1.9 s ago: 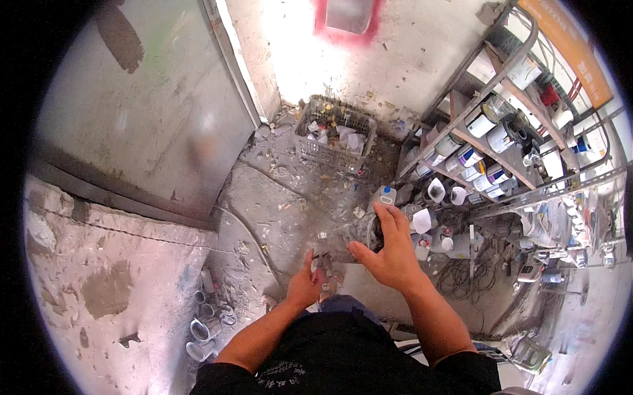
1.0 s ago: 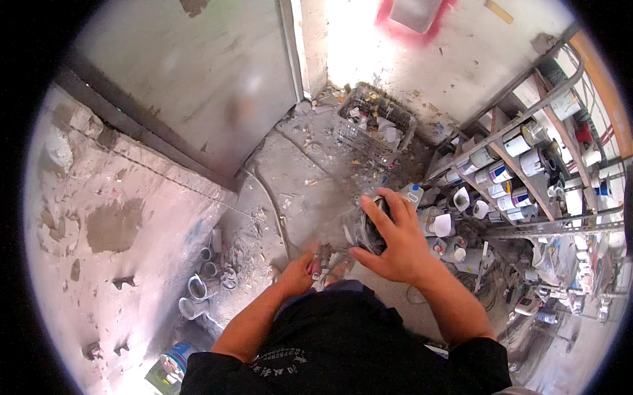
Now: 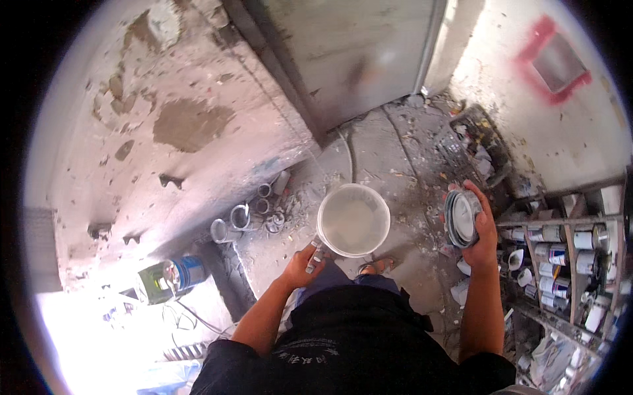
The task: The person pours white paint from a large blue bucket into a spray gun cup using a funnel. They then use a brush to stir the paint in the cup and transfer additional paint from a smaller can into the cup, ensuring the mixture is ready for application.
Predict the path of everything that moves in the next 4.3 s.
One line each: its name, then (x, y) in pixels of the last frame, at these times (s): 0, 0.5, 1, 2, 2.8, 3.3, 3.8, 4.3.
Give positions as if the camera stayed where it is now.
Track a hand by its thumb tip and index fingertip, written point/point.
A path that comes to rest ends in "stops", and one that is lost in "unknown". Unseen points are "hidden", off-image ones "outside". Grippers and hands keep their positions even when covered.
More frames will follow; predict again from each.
spray gun with metal cup: (344, 229) (274, 238) (247, 290) (208, 288) (221, 252) (221, 253) (203, 266) (209, 279)
round spray cup lid: (461, 217) (372, 218) (316, 218) (209, 246) (240, 229) (233, 230) (228, 236) (214, 267)
left hand: (322, 263)/(322, 249) (271, 278)/(263, 261) (272, 324)/(265, 319) (219, 306)/(215, 305) (231, 267)/(224, 271) (230, 269)/(226, 276) (217, 273)/(219, 277) (223, 288)/(225, 290)
right hand: (483, 213)/(465, 182) (379, 202)/(373, 189) (312, 200)/(309, 194) (200, 231)/(208, 234) (236, 214)/(242, 223) (228, 215)/(236, 224) (221, 223)/(230, 230) (207, 257)/(217, 262)

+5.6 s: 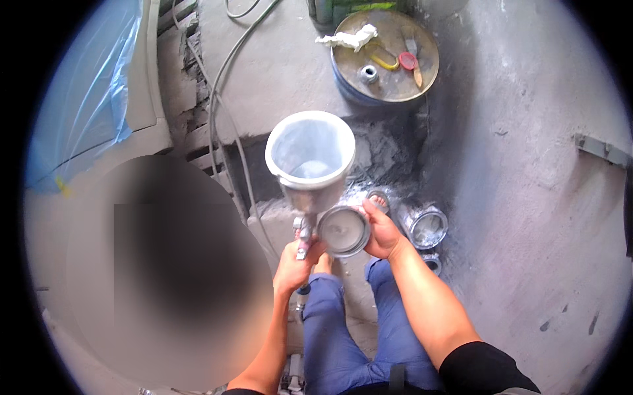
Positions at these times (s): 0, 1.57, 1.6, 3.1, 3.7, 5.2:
spray gun with metal cup: (309, 183) (296, 205) (296, 204) (311, 213) (303, 212) (297, 204)
round spray cup lid: (343, 231) (321, 233) (321, 233) (326, 239) (323, 237) (309, 232)
wooden-handled paintbrush: (413, 56) (413, 56) (413, 59) (415, 52) (397, 57) (378, 54)
small red cap: (408, 60) (408, 60) (408, 60) (428, 74) (415, 75) hidden
left hand: (321, 246)/(321, 252) (310, 245)/(309, 253) (309, 246)/(308, 254) (311, 243)/(307, 245) (310, 245)/(307, 244) (300, 242)/(298, 244)
right hand: (364, 199)/(339, 209) (417, 62)/(430, 53) (416, 74)/(431, 64) (420, 59)/(421, 54) (402, 64)/(403, 57) (392, 74)/(391, 66)

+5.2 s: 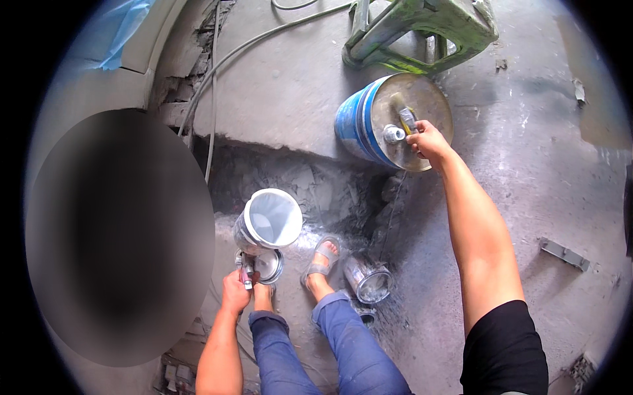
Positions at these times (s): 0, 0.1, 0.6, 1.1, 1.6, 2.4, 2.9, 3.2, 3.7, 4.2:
spray gun with metal cup: (261, 232) (262, 231) (268, 229) (272, 220) (261, 222) (259, 226) (284, 224) (277, 237) (264, 241) (260, 242)
round spray cup lid: (267, 266) (265, 266) (261, 262) (260, 255) (248, 258) (248, 263) (272, 255) (274, 268) (261, 273) (262, 273)
wooden-handled paintbrush: (408, 118) (405, 116) (412, 108) (372, 138) (291, 198) (286, 205) (360, 151) (399, 130) (420, 114) (430, 121)
large blue metal drum: (394, 122) (393, 122) (389, 125) (367, 149) (319, 175) (317, 178) (354, 159) (386, 142) (392, 128) (395, 128)
left hand: (256, 275)/(251, 275) (254, 274)/(248, 275) (246, 269)/(242, 269) (247, 260)/(247, 261) (235, 261)/(234, 264) (236, 264)/(234, 267) (257, 259)/(252, 258) (256, 266)/(253, 266) (243, 272)/(243, 268) (247, 273)/(243, 272)
right hand: (408, 140)/(409, 132) (410, 134)/(412, 124) (414, 132)/(415, 128) (371, 163)/(368, 158) (294, 218)/(292, 214) (289, 222)/(288, 215) (359, 177)/(356, 171) (399, 153)/(395, 147) (422, 129)/(420, 120) (428, 136)/(432, 129)

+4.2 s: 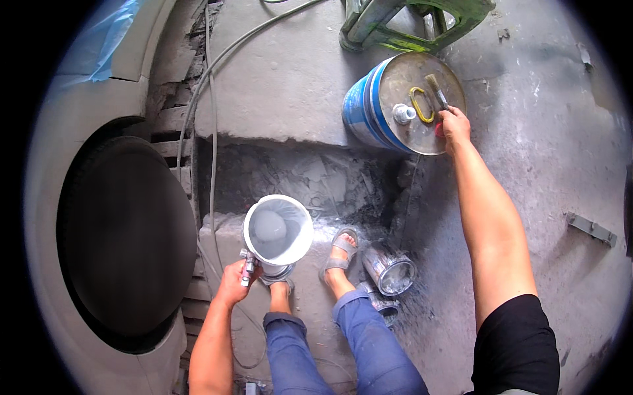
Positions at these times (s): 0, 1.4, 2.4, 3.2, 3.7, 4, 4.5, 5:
spray gun with metal cup: (272, 238) (286, 235) (298, 226) (296, 225) (298, 230) (293, 232) (297, 237) (305, 234)
round spray cup lid: (276, 271) (264, 257) (271, 247) (276, 254) (276, 256) (277, 261) (281, 272) (288, 278)
wooden-handled paintbrush: (440, 97) (329, 232) (352, 244) (344, 219) (344, 227) (344, 232) (365, 241) (354, 237)
left hand: (260, 271)/(256, 272) (246, 268)/(247, 260) (254, 262)/(254, 252) (256, 266)/(257, 259) (260, 265)/(259, 261) (258, 267)/(258, 264) (267, 275)/(260, 273) (273, 278)/(263, 278)
right hand: (440, 113)/(442, 106) (362, 254)/(359, 240) (379, 253)/(378, 244) (360, 230)/(367, 224) (325, 237)/(333, 236) (374, 224)/(371, 235) (386, 236)/(395, 230) (373, 242)/(380, 235)

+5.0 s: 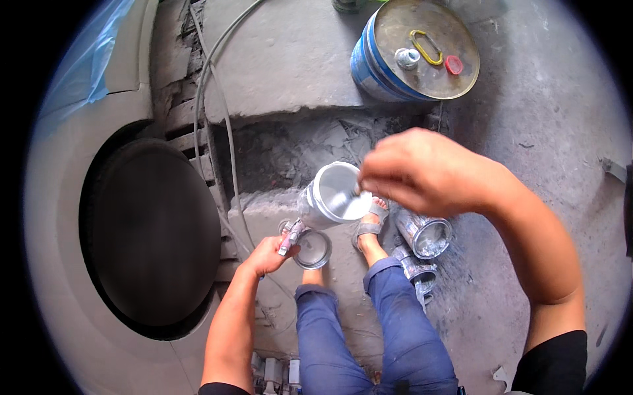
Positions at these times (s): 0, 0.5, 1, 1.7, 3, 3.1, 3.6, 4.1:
spray gun with metal cup: (325, 201) (329, 201) (322, 202) (317, 202) (312, 208) stops
round spray cup lid: (313, 249) (310, 254) (303, 239) (294, 228) (297, 234) stops
wooden-handled paintbrush: (356, 191) (350, 168) (350, 185) (373, 181) (349, 192) (351, 192) (363, 190) (376, 188)
left hand: (297, 250)/(288, 252) (295, 252)/(286, 254) (284, 243)/(280, 244) (275, 239)/(275, 232) (280, 241)/(277, 239) (281, 238)/(279, 237) (278, 238)/(277, 234) (275, 240)/(275, 235)
right hand: (378, 194)/(387, 185) (379, 174)/(381, 166) (384, 199)/(393, 187) (403, 192)/(403, 178) (376, 205)/(375, 196) (364, 219)/(366, 212) (341, 220)/(350, 219) (400, 196)/(412, 191)

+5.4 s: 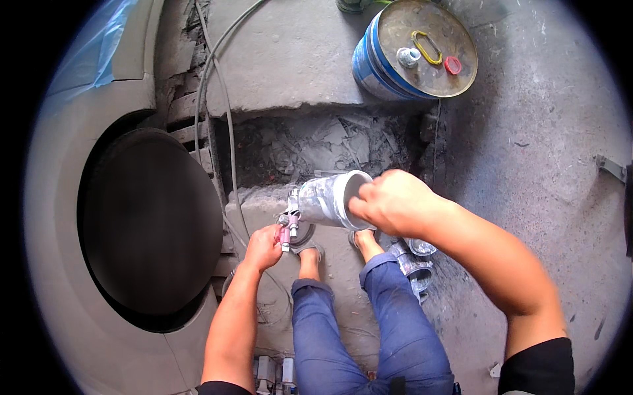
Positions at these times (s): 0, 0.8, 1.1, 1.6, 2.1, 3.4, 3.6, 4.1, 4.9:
spray gun with metal cup: (321, 203) (305, 189) (315, 185) (320, 191) (333, 191) (332, 206) (329, 205) (333, 206) (358, 199)
round spray cup lid: (302, 233) (287, 224) (297, 232) (315, 246) (326, 248) (324, 277) (321, 279) (324, 284) (325, 248)
wooden-handled paintbrush: hidden (379, 206) (422, 163) (428, 186) (409, 211) (429, 210) (448, 205) (440, 190) (461, 239)
left hand: (284, 236)/(280, 236) (268, 233)/(267, 231) (284, 232)/(276, 236) (301, 243)/(293, 252) (314, 246)/(306, 255) (313, 264)/(302, 268) (310, 264)/(299, 268) (315, 268)/(301, 272) (316, 245)/(303, 246)
right hand: (367, 215)/(366, 207) (407, 213)/(403, 205) (437, 179)/(436, 174) (437, 191)/(434, 191) (413, 227)/(422, 220) (450, 211)/(446, 209) (469, 210)/(462, 208) (455, 200)/(456, 196) (479, 249)/(485, 236)

